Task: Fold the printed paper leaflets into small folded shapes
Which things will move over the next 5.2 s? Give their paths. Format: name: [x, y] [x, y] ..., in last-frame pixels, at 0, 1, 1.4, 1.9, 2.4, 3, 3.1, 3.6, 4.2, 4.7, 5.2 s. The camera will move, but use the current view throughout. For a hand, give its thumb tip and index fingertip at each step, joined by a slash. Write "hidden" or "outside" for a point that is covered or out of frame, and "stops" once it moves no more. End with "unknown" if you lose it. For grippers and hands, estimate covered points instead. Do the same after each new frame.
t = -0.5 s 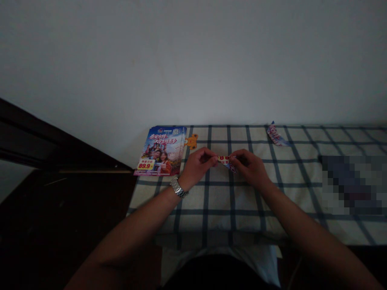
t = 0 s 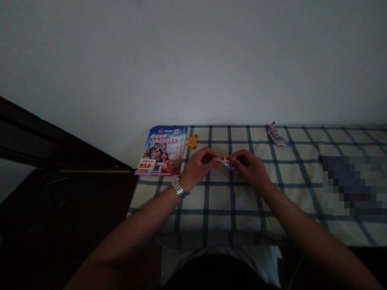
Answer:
left hand: [220, 160]/[217, 159] [222, 163]/[218, 162] [221, 161]/[217, 160] [225, 167]/[223, 166] [221, 162]/[219, 162] [222, 164]/[222, 157] [222, 164]/[224, 156] [219, 161]/[220, 158] [217, 158]/[218, 155] stops

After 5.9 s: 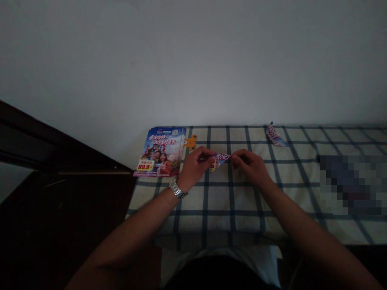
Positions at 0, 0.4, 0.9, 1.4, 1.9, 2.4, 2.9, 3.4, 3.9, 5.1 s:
left hand: [215, 158]/[214, 155] [216, 160]/[216, 157] [219, 161]/[215, 158] [221, 163]/[216, 162] [221, 164]/[218, 162] [221, 164]/[219, 163] [220, 163]/[218, 160] [219, 162]/[217, 162] stops
right hand: [233, 157]/[233, 160] [233, 157]/[233, 160] [228, 161]/[228, 162] [228, 162]/[230, 167] [231, 159]/[230, 161] [230, 159]/[230, 160] [228, 163]/[226, 165] [228, 163]/[227, 164] [227, 165]/[226, 166] [225, 169]/[225, 173]

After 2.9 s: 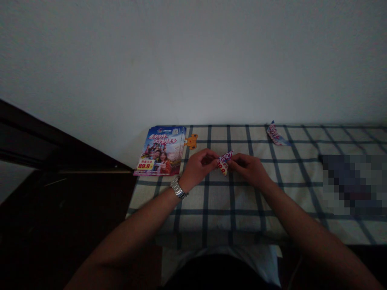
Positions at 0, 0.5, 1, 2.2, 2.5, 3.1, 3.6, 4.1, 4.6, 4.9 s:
small folded printed leaflet: [224, 162] [224, 162] [224, 160] [217, 160] [216, 160] [224, 162] stops
right hand: [228, 163]/[227, 164] [229, 162]/[227, 163] [228, 164]/[227, 165] [225, 169]/[225, 172] [225, 168]/[224, 170] [230, 164]/[228, 163] [229, 164]/[227, 151] [225, 168]/[223, 157] stops

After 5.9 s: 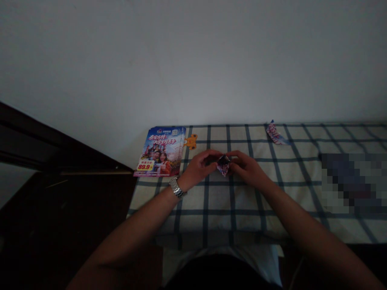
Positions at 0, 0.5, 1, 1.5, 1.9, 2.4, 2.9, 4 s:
left hand: [220, 165]/[223, 156] [218, 161]/[225, 156] [217, 166]/[225, 161] [221, 160]/[220, 158] [219, 160]/[218, 159] [221, 162]/[220, 160] [221, 162]/[219, 162] [224, 165]/[223, 166]
right hand: [229, 165]/[225, 158] [230, 161]/[227, 156] [225, 167]/[226, 159] [223, 173]/[224, 165] [222, 171]/[223, 161] [224, 170]/[225, 168] [223, 171]/[225, 172] [225, 167]/[225, 170]

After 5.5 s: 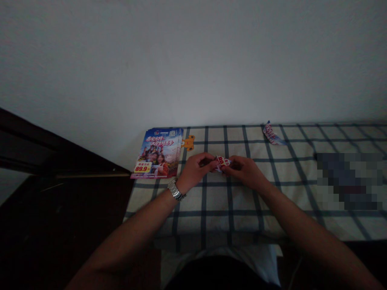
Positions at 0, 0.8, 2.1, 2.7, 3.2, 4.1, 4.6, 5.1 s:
small folded printed leaflet: [221, 163] [222, 165] [221, 164] [220, 164] [220, 163] [217, 156] [218, 157] [218, 160]
left hand: [219, 163]/[217, 163] [220, 165]/[219, 164] [219, 165]/[217, 165] [218, 166]/[219, 164] [219, 164]/[219, 165] [207, 153]/[205, 154] [204, 152]/[202, 153] [206, 157]/[211, 156]
right hand: [222, 168]/[224, 168] [221, 170]/[222, 170] [224, 164]/[223, 164] [223, 166]/[222, 163] [224, 165]/[224, 166] [232, 155]/[233, 154] [233, 155]/[233, 151] [228, 160]/[229, 157]

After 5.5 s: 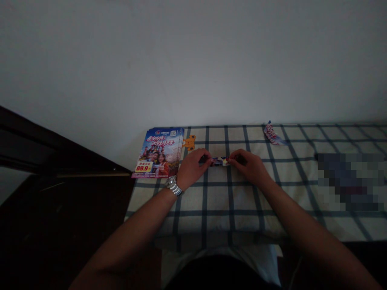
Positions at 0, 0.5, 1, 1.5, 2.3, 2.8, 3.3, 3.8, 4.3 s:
left hand: [212, 160]/[210, 160] [212, 161]/[210, 161] [213, 161]/[212, 160] [216, 168]/[222, 164] [217, 169]/[220, 167] [219, 167]/[220, 165] [218, 164]/[219, 162] [220, 164]/[221, 163] [220, 164]/[221, 165]
right hand: [229, 160]/[230, 159] [229, 161]/[230, 160] [228, 161]/[224, 159] [228, 163]/[224, 162] [224, 169]/[221, 169] [224, 167]/[222, 165] [227, 165]/[225, 164] [224, 165]/[224, 165] [224, 166]/[224, 165]

